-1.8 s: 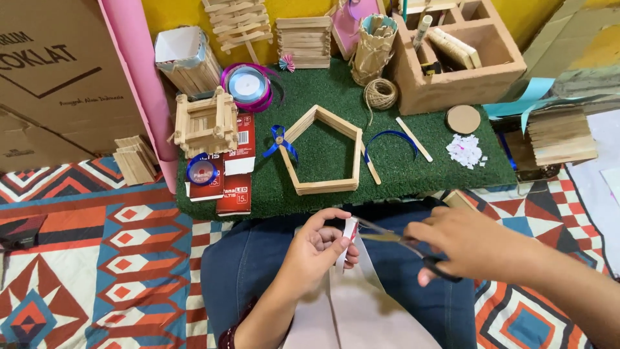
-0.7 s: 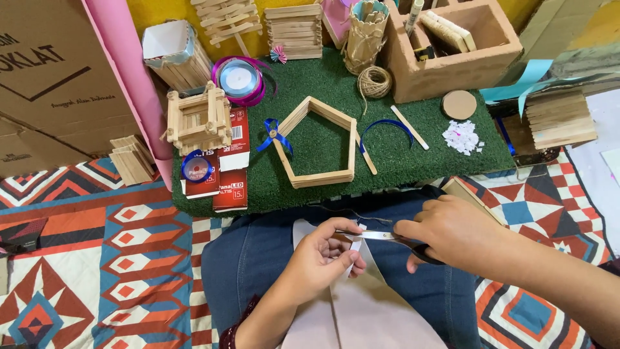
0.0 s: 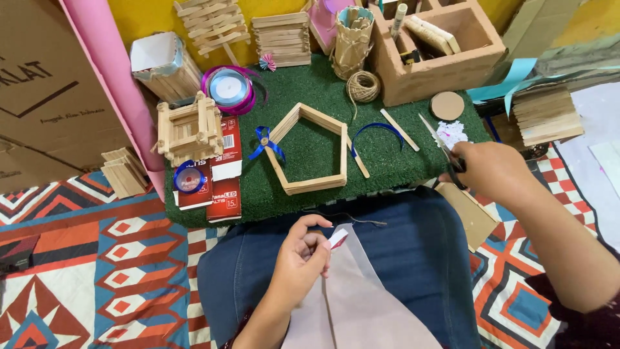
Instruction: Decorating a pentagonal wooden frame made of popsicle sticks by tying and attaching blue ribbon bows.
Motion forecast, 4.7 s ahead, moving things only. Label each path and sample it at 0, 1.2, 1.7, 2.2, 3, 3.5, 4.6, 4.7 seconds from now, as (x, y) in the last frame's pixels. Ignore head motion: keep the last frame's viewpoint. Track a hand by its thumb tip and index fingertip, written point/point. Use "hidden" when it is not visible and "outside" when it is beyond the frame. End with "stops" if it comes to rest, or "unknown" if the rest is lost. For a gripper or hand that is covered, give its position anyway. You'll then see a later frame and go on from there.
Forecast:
black-handled scissors: (446, 151) (417, 142) stops
white double-sided tape roll: (335, 240) (346, 242) (217, 190) (213, 188) stops
blue ribbon strip: (376, 126) (376, 126) (376, 126) (378, 137) (355, 203) (358, 207) (354, 215) (354, 215)
small white piece of tape: hidden (348, 223) hidden hidden (404, 176) (388, 187) (382, 188) (382, 188)
left hand: (327, 249)/(329, 225) (341, 231)/(341, 212) (236, 196)/(221, 186) (232, 190)/(231, 187) (328, 207)/(334, 206) (339, 206)/(346, 201) (351, 220)/(355, 217) (353, 222)/(354, 219)
right hand: (442, 181)/(462, 163) (355, 219)/(355, 213) (403, 143)/(414, 128) (412, 151)/(415, 131) (391, 206)/(405, 178) (369, 219)/(388, 187) (360, 218)/(383, 192) (361, 218)/(383, 192)

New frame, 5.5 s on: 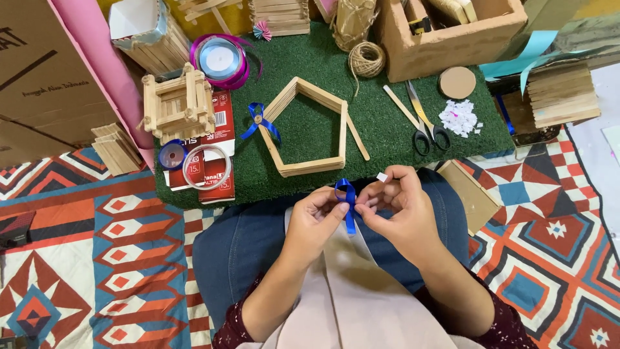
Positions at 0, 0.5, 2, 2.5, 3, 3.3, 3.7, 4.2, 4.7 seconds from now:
blue ribbon strip: (348, 199) (346, 189) (368, 120) (372, 129) (381, 138) (378, 140) (375, 132) (355, 125) (356, 121)
pentagonal popsicle-stick frame with blue bow: (304, 128) (304, 128) (320, 142) (325, 146) (330, 154) (330, 155) (320, 151) (306, 147) (305, 140)
small white piece of tape: (382, 176) (374, 162) (400, 96) (401, 107) (411, 118) (407, 121) (401, 119) (378, 111) (383, 109)
left hand: (347, 205)/(349, 196) (348, 196)/(342, 170) (309, 184)/(248, 180) (312, 187)/(247, 182) (297, 186)/(262, 161) (294, 188)/(280, 163) (286, 188)/(270, 162) (276, 187)/(256, 162) (273, 180)/(252, 154)
right hand: (359, 207)/(383, 181) (356, 195)/(376, 166) (377, 126)/(403, 102) (383, 134)/(404, 111) (387, 142)/(412, 124) (386, 146)/(411, 128) (384, 138)/(408, 126) (363, 128)/(379, 114) (369, 122)/(385, 107)

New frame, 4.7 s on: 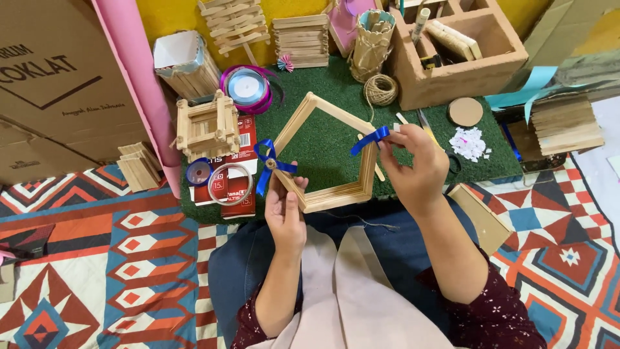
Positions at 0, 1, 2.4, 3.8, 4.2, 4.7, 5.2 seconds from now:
blue ribbon strip: (372, 138) (366, 135) (353, 195) (363, 208) (363, 211) (360, 208) (356, 201)
small white piece of tape: (397, 127) (390, 120) (369, 167) (364, 213) (363, 212) (357, 212) (351, 211)
left hand: (293, 192)/(274, 168) (290, 192)/(274, 169) (358, 207)/(354, 192) (354, 218)/(358, 212) (356, 217)/(359, 212) (356, 214)/(357, 211) (348, 211)/(351, 214)
right hand: (384, 139)/(399, 125) (375, 137)/(392, 119) (360, 209)/(370, 171) (376, 209)/(369, 212) (372, 208)/(370, 211) (368, 208)/(372, 210) (368, 201)/(385, 190)

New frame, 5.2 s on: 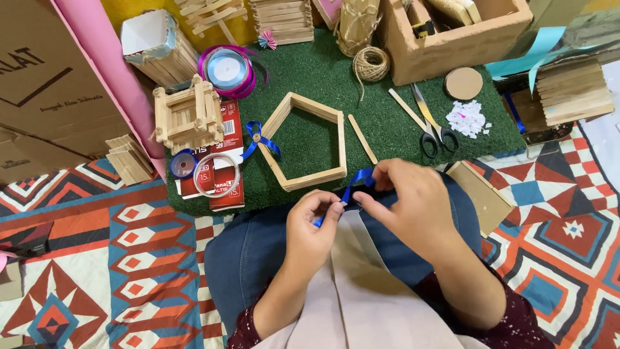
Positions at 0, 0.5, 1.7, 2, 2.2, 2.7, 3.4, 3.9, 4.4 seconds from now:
blue ribbon strip: (347, 193) (369, 191) (360, 182) (355, 177) (359, 183) (353, 189) (363, 200) (361, 195) (359, 189)
small white piece of tape: (343, 204) (348, 202) (349, 198) hidden hidden hidden (368, 204) hidden hidden
left hand: (340, 203)/(342, 206) (347, 206)/(349, 206) (346, 205)/(349, 201) (351, 206)/(356, 202) (352, 205)/(358, 204) (358, 208)/(361, 212) (358, 212)/(360, 212) (345, 212)/(348, 204) (341, 204)/(345, 200)
right hand: (359, 193)/(377, 181) (354, 201)/(377, 168) (358, 196)/(355, 198) (359, 195)/(358, 196) (359, 196)/(360, 197) (367, 204)/(360, 200) (372, 204)/(372, 206) (488, 114)/(481, 107) (390, 206)/(377, 201)

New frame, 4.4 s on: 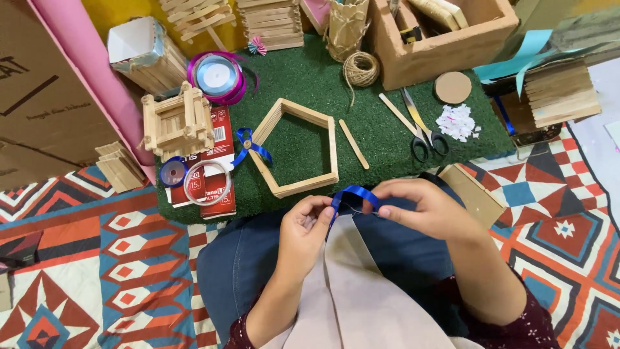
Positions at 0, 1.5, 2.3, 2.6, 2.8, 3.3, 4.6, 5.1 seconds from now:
blue ribbon strip: (349, 193) (339, 203) (341, 205) (340, 205) (342, 206) (346, 209) (338, 123) (328, 127)
left hand: (332, 209)/(335, 204) (342, 204)/(341, 206) (347, 206)/(345, 199) (340, 201)/(338, 199) (343, 203)/(341, 200) (347, 206)/(345, 202) (333, 181)/(332, 179) (326, 178)/(330, 179)
right hand: (380, 209)/(367, 205) (350, 207)/(348, 203) (352, 206)/(352, 205) (359, 193)/(349, 190) (351, 200)/(344, 197) (358, 196)/(349, 193) (347, 126)/(348, 122) (335, 128)/(338, 124)

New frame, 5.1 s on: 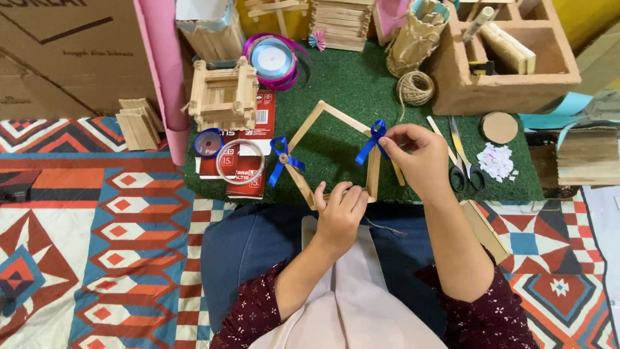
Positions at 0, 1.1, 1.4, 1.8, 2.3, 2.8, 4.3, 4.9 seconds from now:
white double-sided tape roll: (240, 162) (240, 162) (240, 162) (240, 162) (240, 162) (240, 162) (327, 208) (375, 248)
blue ribbon strip: (374, 139) (381, 145) (382, 146) (381, 146) (383, 143) (432, 141) (427, 164) (427, 164)
pentagonal popsicle-stick frame with blue bow: (331, 157) (332, 157) (332, 157) (334, 159) (335, 155) (336, 158) (347, 162) (347, 162)
left hand: (364, 190)/(368, 192) (362, 192)/(366, 195) (364, 193)/(368, 196) (364, 192)/(369, 195) (365, 188)/(369, 195) (370, 191)/(368, 193) (343, 241)/(337, 229) (377, 261)/(383, 247)
right hand: (381, 142)/(385, 139) (388, 147)/(388, 138) (388, 149)/(390, 140) (386, 150)/(389, 140) (387, 148)/(390, 137) (436, 142)/(441, 132) (360, 246)/(364, 217) (433, 223)/(441, 203)

